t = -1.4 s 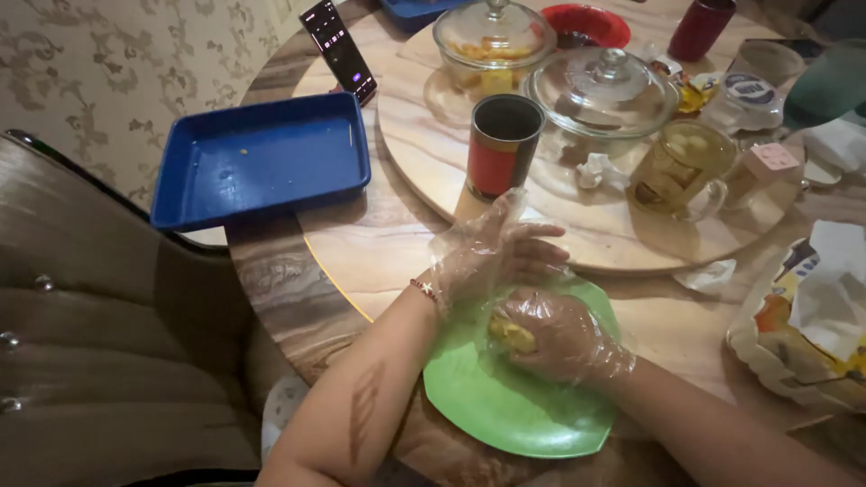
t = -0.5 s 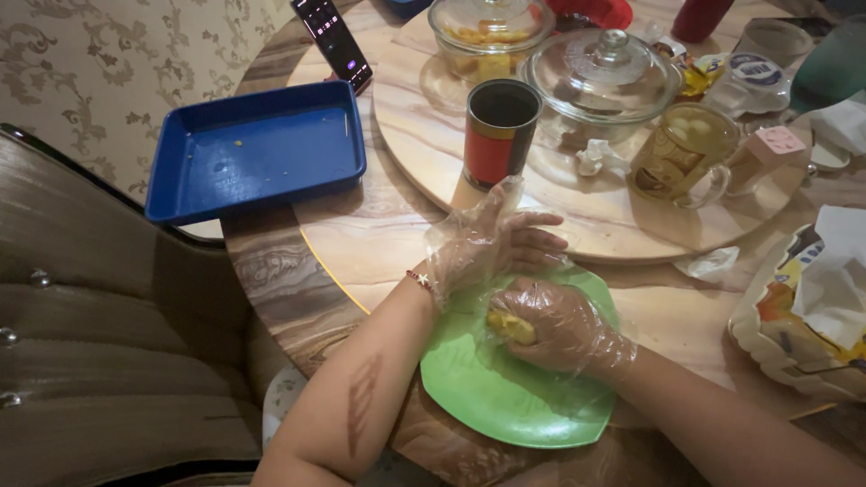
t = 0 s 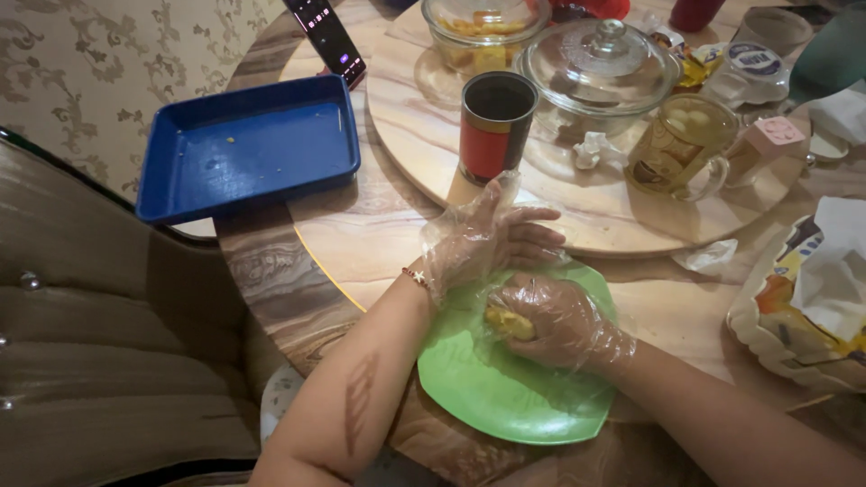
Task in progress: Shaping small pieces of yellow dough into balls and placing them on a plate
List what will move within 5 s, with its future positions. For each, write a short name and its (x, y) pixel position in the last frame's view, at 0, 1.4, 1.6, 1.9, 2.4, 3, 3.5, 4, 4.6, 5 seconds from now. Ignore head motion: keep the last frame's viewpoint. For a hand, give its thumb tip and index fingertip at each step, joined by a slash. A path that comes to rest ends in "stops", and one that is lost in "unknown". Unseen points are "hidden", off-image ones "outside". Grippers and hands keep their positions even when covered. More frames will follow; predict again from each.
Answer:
yellow dough lump: (511, 322) (537, 311) (529, 312) (533, 318) (536, 324) (530, 307) (530, 307) hidden hidden hidden
left hand: (487, 179)/(559, 217) (499, 182)/(567, 217) (500, 182)/(564, 216) (495, 179)/(563, 220) (489, 179)/(564, 216) (502, 182)/(569, 217) (494, 186)/(562, 216) (508, 266)/(529, 210) (589, 297)/(567, 256) (598, 332)/(605, 280)
right hand: (505, 333)/(488, 291) (554, 283)/(540, 270) (499, 289)/(506, 304) (512, 338)/(520, 305) (549, 297)/(542, 292) (588, 253)/(580, 255) (526, 271)/(518, 255) (455, 307)/(441, 244) (366, 315)/(362, 249) (380, 316)/(375, 265)

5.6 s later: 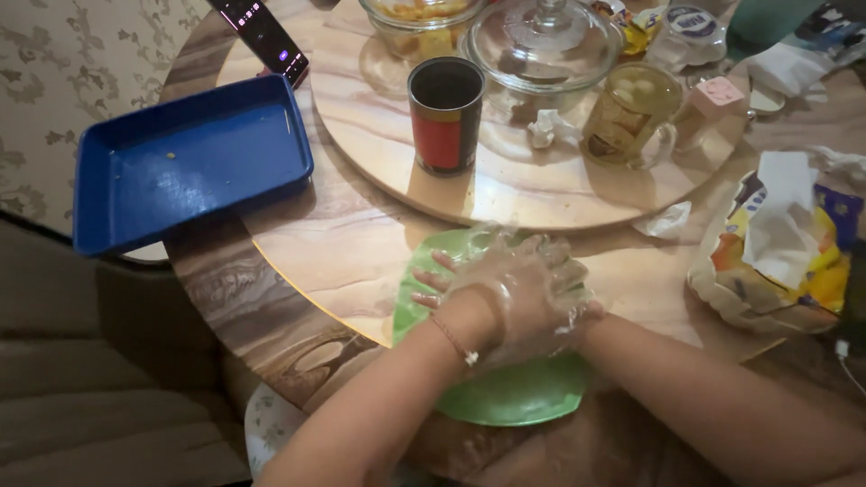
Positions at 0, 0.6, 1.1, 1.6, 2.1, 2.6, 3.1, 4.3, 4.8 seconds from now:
left hand: (602, 324)/(597, 276) (490, 254)/(518, 239) (445, 179)/(499, 194) (449, 183)/(498, 193) (444, 181)/(498, 193) (439, 166)/(498, 185) (445, 172)/(497, 187) stops
right hand: (336, 345)/(329, 313) (457, 374)/(428, 316) (468, 363)/(453, 294) (471, 343)/(467, 293) (470, 334)/(475, 315) (484, 355)/(460, 302) (484, 352)/(469, 305) (488, 349)/(464, 303) (478, 350)/(460, 298)

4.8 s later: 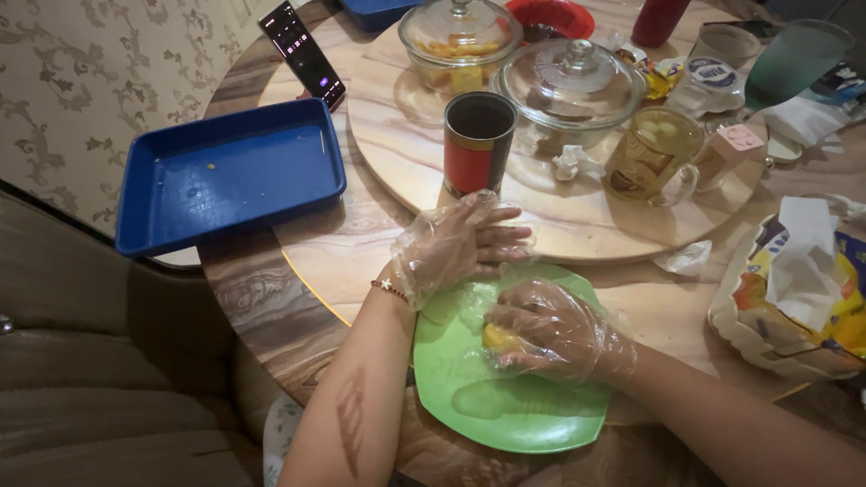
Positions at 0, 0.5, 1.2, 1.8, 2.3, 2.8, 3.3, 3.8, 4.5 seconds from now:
yellow dough lump: (502, 338) (499, 341) (532, 312) (551, 296) hidden hidden hidden (513, 296) (499, 328)
right hand: (503, 361)/(487, 309) (522, 388)/(498, 328) (496, 348)/(486, 322) (564, 265)/(567, 246) (513, 329)/(506, 294) (499, 323)/(510, 298) (505, 318)/(522, 300) (521, 303)/(530, 320) (488, 339)/(487, 306)

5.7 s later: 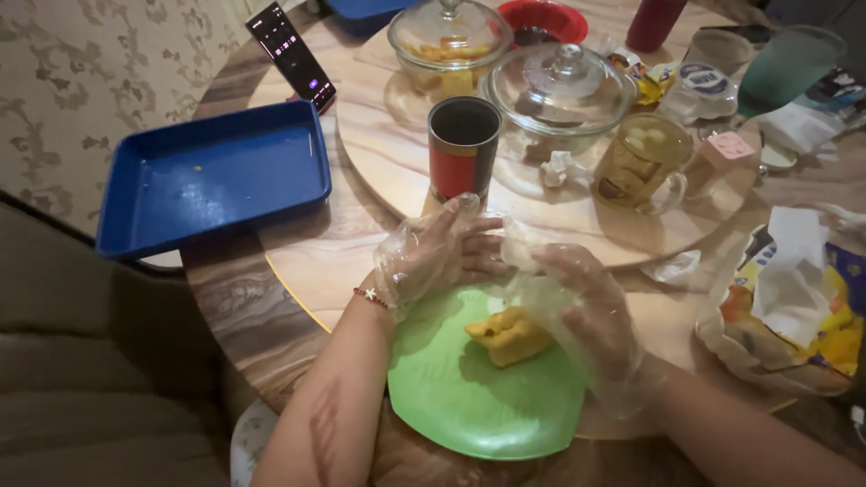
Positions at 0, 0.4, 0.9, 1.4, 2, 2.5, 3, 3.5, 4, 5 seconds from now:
yellow dough lump: (511, 337) (511, 337) (511, 337) (511, 337) hidden hidden hidden (522, 343) (510, 341) (485, 359)
left hand: (452, 196)/(506, 220) (473, 205)/(514, 220) (674, 407)/(671, 327) (660, 401)/(659, 436) (558, 343)/(541, 326) (566, 348)/(548, 327) (562, 298)/(566, 290) (570, 310)/(564, 299) (467, 197)/(485, 197) (482, 209)/(503, 245)
right hand: (566, 317)/(543, 253) (640, 288)/(619, 209) (669, 261)/(676, 186) (671, 255)/(626, 186) (618, 245)/(582, 203) (580, 241)/(549, 210) (564, 234)/(536, 218) (572, 233)/(544, 216) (522, 329)/(502, 248) (499, 365)/(494, 364)

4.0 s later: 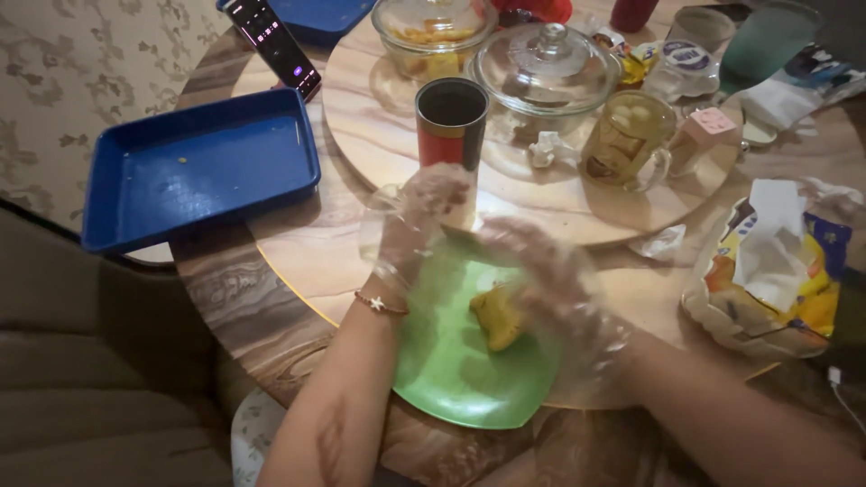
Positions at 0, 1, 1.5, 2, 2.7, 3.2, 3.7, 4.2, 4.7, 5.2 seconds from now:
yellow dough lump: (499, 317) (477, 339) (493, 334) (466, 304) (471, 333) (472, 318) (481, 324) (483, 331) (490, 331) (482, 309)
left hand: (455, 178)/(473, 179) (470, 191)/(491, 226) (489, 204)/(505, 246) (478, 215)/(509, 241) (472, 195)/(504, 231) (472, 194)/(503, 230) (468, 190)/(505, 231) stops
right hand: (510, 304)/(489, 227) (491, 346)/(486, 345) (502, 322)/(487, 308) (473, 348)/(463, 313) (462, 321)/(475, 312) (460, 343)/(461, 306) (451, 357)/(463, 302) (468, 333)/(474, 305) (472, 330)/(484, 308) (481, 336)/(482, 305)

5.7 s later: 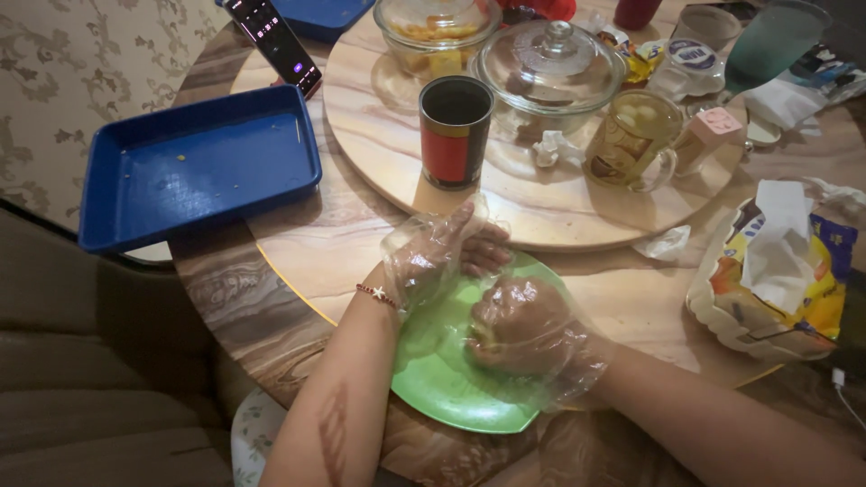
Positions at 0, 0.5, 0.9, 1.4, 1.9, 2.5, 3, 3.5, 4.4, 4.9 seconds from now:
yellow dough lump: (479, 338) (497, 336) (477, 313) (476, 332) hidden hidden hidden (476, 282) (487, 315) (493, 332)
right hand: (476, 336)/(478, 309) (479, 350)/(478, 322) (484, 331)/(484, 308) (468, 334)/(490, 322) (462, 340)/(454, 324) (470, 350)/(458, 312) (465, 324)/(481, 315) (469, 315)/(466, 295) (482, 334)/(474, 303) (480, 330)/(472, 304)

